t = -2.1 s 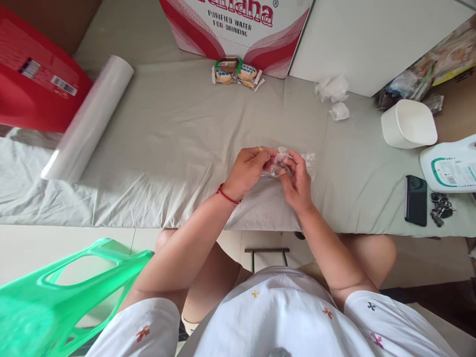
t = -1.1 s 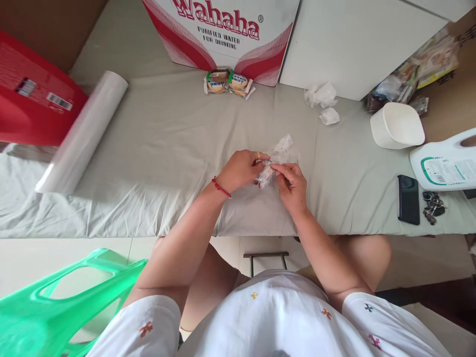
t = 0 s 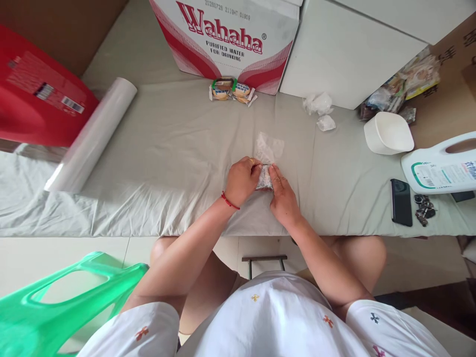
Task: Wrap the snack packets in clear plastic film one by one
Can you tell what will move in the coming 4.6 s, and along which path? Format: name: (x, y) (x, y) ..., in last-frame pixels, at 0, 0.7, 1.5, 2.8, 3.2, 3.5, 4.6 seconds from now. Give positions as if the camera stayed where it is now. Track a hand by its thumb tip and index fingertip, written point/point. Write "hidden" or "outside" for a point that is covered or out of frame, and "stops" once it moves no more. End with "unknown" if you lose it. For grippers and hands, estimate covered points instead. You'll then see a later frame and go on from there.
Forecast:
left hand: (258, 164)/(263, 167) (256, 166)/(262, 166) (268, 175)/(271, 176) (258, 180)/(260, 177) stops
right hand: (275, 191)/(265, 166) (272, 172)/(274, 180) (288, 151)/(288, 152) (271, 156)/(271, 150) (288, 144)/(292, 146) (285, 153)/(286, 147) (286, 153)/(289, 151)

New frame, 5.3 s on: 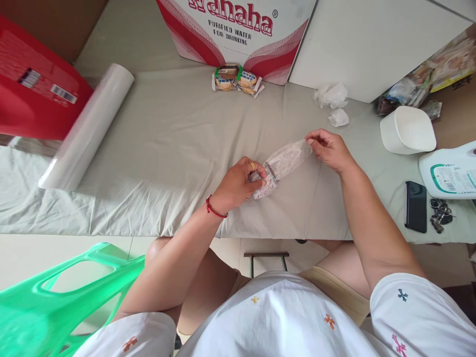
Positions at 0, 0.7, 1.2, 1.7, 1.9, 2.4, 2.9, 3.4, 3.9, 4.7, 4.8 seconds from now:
left hand: (264, 181)/(264, 180) (263, 181)/(264, 180) (265, 181)/(264, 180) (265, 181)/(272, 170) (266, 181)/(273, 166) (267, 181)/(267, 162) (268, 172)/(258, 179) (268, 175)/(256, 181) (257, 181)/(254, 182) (268, 176)/(260, 181) (268, 174)/(260, 180)
right hand: (305, 142)/(305, 141) (300, 137)/(304, 137) (303, 163)/(298, 152) (306, 130)/(315, 134) (301, 126)/(306, 139) (290, 138)/(291, 137) (286, 147)/(291, 145) (274, 139)/(282, 142) (272, 199)/(254, 198) (271, 190)/(282, 187) (273, 188)/(284, 178)

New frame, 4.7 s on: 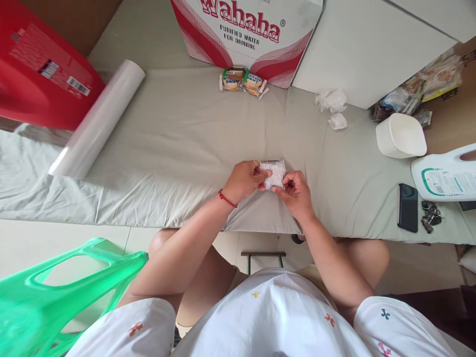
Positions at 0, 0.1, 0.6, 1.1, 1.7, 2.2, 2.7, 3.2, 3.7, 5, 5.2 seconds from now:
snack packet in clear plastic film: (273, 174) (273, 172) (286, 163) (292, 164) (298, 168) (305, 177) (369, 139) (424, 107) stops
piece of clear plastic film: (338, 122) (338, 122) (338, 122) (338, 122) (338, 122) (338, 122) (338, 122) (338, 122) hidden (279, 154) (279, 157)
left hand: (270, 173)/(263, 178) (270, 171)/(263, 177) (290, 167)/(276, 169) (294, 181)/(279, 169) (292, 165)/(279, 174) (294, 172)/(286, 173) (282, 182)/(280, 180) (263, 176)/(270, 166) (267, 168)/(269, 167) (285, 158)/(280, 164) (282, 159)/(279, 163)
right hand: (272, 187)/(283, 184) (274, 185)/(285, 175) (281, 177)/(283, 181) (289, 178)/(287, 185) (297, 181)/(292, 188) (307, 191)/(303, 198) unknown

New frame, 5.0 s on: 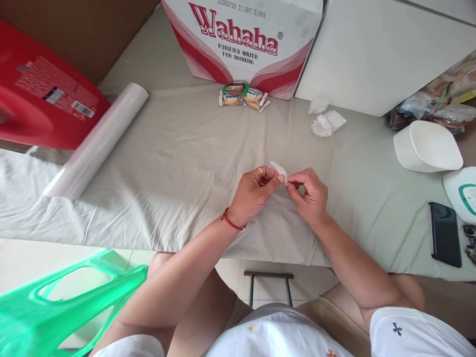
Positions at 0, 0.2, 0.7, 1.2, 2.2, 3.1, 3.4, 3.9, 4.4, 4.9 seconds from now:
piece of clear plastic film: (279, 171) (278, 174) (279, 177) (282, 177) (278, 169) (284, 179) (281, 177) (286, 165) (286, 166) (292, 164)
left hand: (285, 175)/(280, 181) (282, 176)/(279, 180) (277, 182)/(273, 186) (268, 175)/(264, 180) (269, 161)/(264, 169) (281, 176)/(280, 179) (284, 178)/(278, 181) (265, 169)/(262, 172) (261, 162)/(255, 163) (283, 181)/(273, 172)
right hand: (286, 181)/(287, 183) (284, 183)/(283, 184) (293, 175)/(291, 183) (291, 178)/(292, 181) (294, 181)/(301, 183) (280, 184)/(283, 186) (281, 182)/(285, 185) (304, 164)/(306, 172) (323, 156)/(301, 161) (301, 167)/(300, 168)

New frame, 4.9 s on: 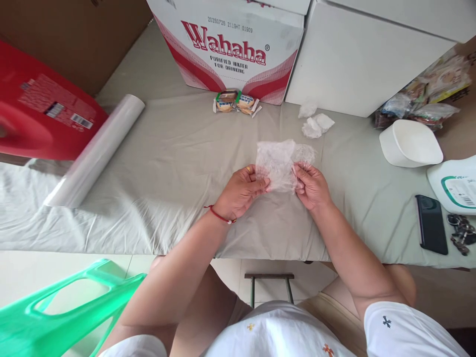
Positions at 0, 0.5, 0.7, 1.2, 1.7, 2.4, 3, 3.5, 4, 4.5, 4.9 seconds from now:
piece of clear plastic film: (281, 165) (284, 173) (281, 168) (286, 171) (286, 183) (276, 183) (285, 192) (283, 193) (292, 196) (298, 184) (308, 194)
left hand: (276, 181)/(267, 174) (283, 179)/(275, 181) (272, 171)/(267, 176) (243, 157)/(239, 164) (248, 158)/(249, 167) (254, 165)/(255, 169) (283, 188)/(279, 180) (271, 177)/(271, 180) (251, 163)/(247, 170) (249, 165)/(244, 167) (261, 162)/(262, 192)
right hand: (292, 167)/(292, 169) (282, 179)/(282, 178) (284, 176)/(283, 175) (319, 181)/(319, 184) (325, 195)/(327, 193) (276, 187)/(276, 191) (285, 185)/(284, 183) (285, 185)/(284, 185) (329, 193)/(329, 195) (344, 198)/(344, 200) (334, 214)/(326, 216)

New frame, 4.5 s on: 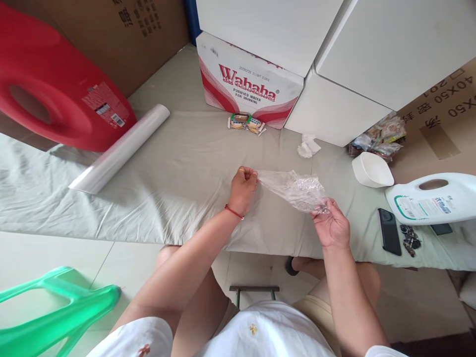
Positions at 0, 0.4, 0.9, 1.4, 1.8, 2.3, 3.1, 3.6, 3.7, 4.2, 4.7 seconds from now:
piece of clear plastic film: (295, 189) (304, 194) (290, 202) (291, 205) (295, 189) (290, 191) (288, 196) (287, 196) (288, 196) (289, 195) (285, 210)
left hand: (256, 172)/(252, 173) (268, 170)/(266, 194) (286, 187)/(284, 199) (284, 195)/(279, 199) (262, 180)/(263, 186) (260, 178)/(261, 185) (248, 177)/(248, 185) (251, 178)/(255, 177) (257, 186)/(263, 188) (258, 189)/(264, 192) (260, 189)/(263, 191)
right hand: (328, 200)/(328, 203) (322, 208)/(316, 210) (294, 235)/(286, 238) (310, 229)/(302, 233) (338, 204)/(337, 205) (318, 198)/(307, 203) (318, 202)/(319, 209) (310, 206)/(312, 213) (312, 205)/(312, 212) (310, 229)/(310, 217) (291, 258)/(293, 249)

